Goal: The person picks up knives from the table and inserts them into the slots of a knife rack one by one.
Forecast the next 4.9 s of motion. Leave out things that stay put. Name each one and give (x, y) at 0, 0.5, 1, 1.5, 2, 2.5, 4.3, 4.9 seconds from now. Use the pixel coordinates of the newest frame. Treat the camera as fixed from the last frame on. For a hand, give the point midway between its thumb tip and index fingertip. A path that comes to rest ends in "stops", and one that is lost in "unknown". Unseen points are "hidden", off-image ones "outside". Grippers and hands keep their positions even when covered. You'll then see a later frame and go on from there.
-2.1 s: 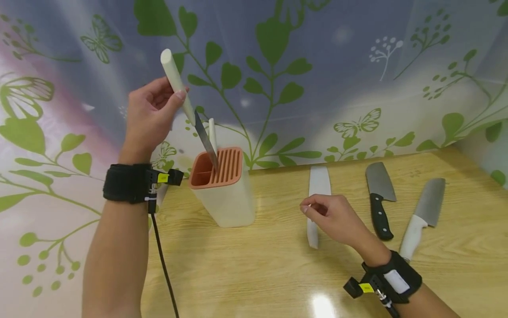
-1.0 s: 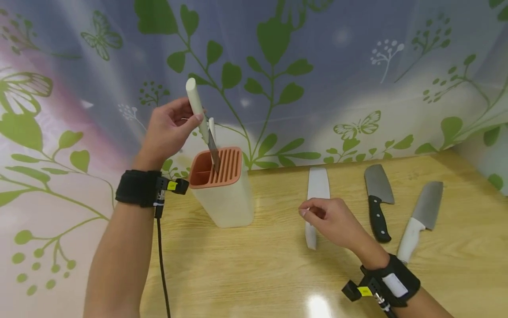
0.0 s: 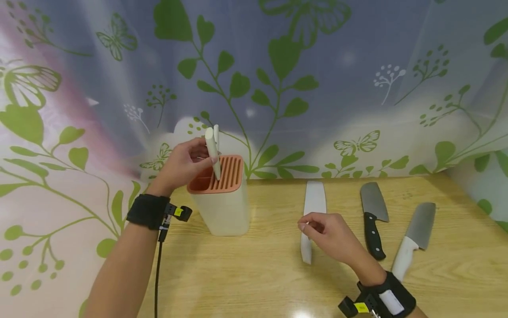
white-handled knife with steel blade: (414, 238) (414, 238) (414, 238) (414, 238) (414, 238) (409, 234) (428, 217) (434, 201)
left hand: (219, 154) (218, 151) (217, 151) (205, 155) (222, 197) (230, 219) (233, 224) (232, 226)
right hand: (296, 222) (296, 224) (296, 225) (330, 218) (384, 237) (393, 239) (448, 224) (454, 181)

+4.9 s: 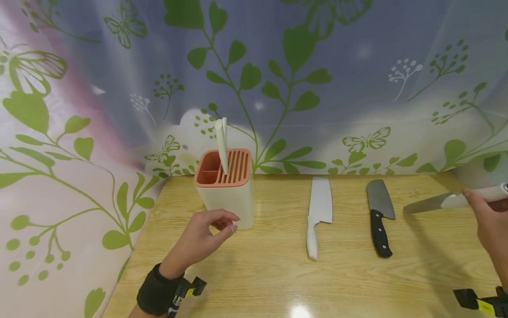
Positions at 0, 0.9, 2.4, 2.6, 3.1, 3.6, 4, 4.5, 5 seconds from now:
white-handled knife with steel blade: (454, 201) (457, 198) (448, 195) (433, 199) (403, 202) (382, 205) (373, 210) (364, 215) (355, 216)
left hand: (240, 221) (242, 222) (249, 217) (257, 215) (267, 214) (274, 214) (282, 213) (289, 213) (290, 211)
right hand: (469, 180) (455, 175) (430, 175) (415, 179) (379, 189) (356, 191) (345, 195) (335, 202) (327, 202)

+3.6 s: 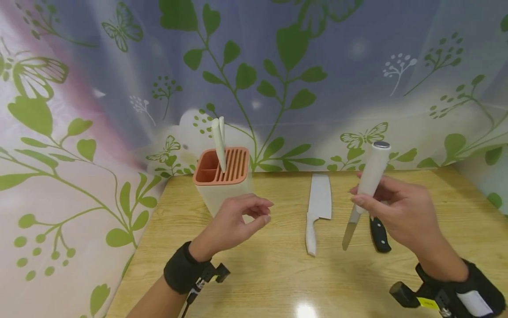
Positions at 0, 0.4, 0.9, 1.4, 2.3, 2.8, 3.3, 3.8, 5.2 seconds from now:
white-handled knife with steel blade: (363, 198) (352, 202) (341, 205) (335, 206) (322, 211) (321, 213) (318, 213) (314, 209) (288, 192)
left hand: (271, 211) (278, 210) (285, 209) (286, 207) (309, 211) (319, 209) (319, 208) (315, 206) (288, 181)
right hand: (350, 187) (339, 191) (329, 198) (322, 198) (311, 206) (310, 204) (309, 203) (306, 202) (313, 209)

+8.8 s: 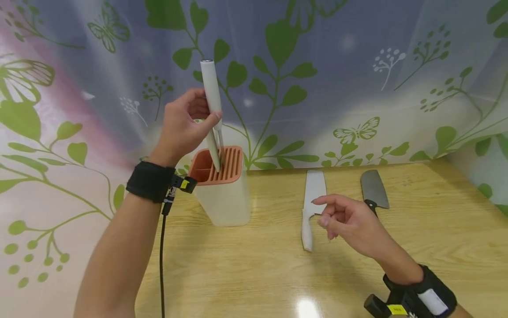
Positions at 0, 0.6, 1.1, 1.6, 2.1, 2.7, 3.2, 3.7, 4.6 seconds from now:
white-handled knife with steel blade: (215, 110) (216, 123) (218, 130) (219, 137) stops
left hand: (220, 109) (222, 126) (223, 131) (223, 140) (222, 146) (224, 134) (224, 126) (224, 126) (251, 147)
right hand: (313, 209) (312, 212) (313, 213) (313, 215) (313, 218) (313, 219) (312, 221) (312, 222) (334, 208)

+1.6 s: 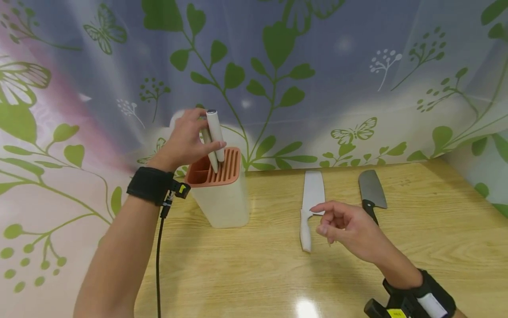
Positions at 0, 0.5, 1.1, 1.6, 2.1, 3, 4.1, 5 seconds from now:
left hand: (221, 142) (220, 147) (222, 135) (222, 127) (222, 128) (249, 149) (267, 208) (270, 214)
right hand: (312, 216) (311, 219) (312, 220) (311, 222) (310, 223) (332, 209) (358, 204) (362, 224)

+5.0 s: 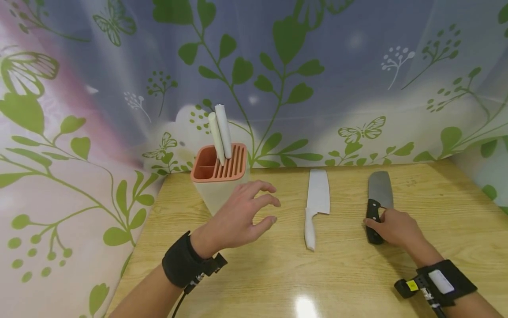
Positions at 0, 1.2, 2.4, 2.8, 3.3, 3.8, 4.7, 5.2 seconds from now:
black-handled cleaver: (376, 203) (371, 205) (372, 191) (380, 187) (380, 188) (385, 186) (386, 183) (386, 182)
right hand: (367, 224) (372, 227) (384, 188) (405, 156) (399, 149) (388, 154) (377, 177) (376, 182)

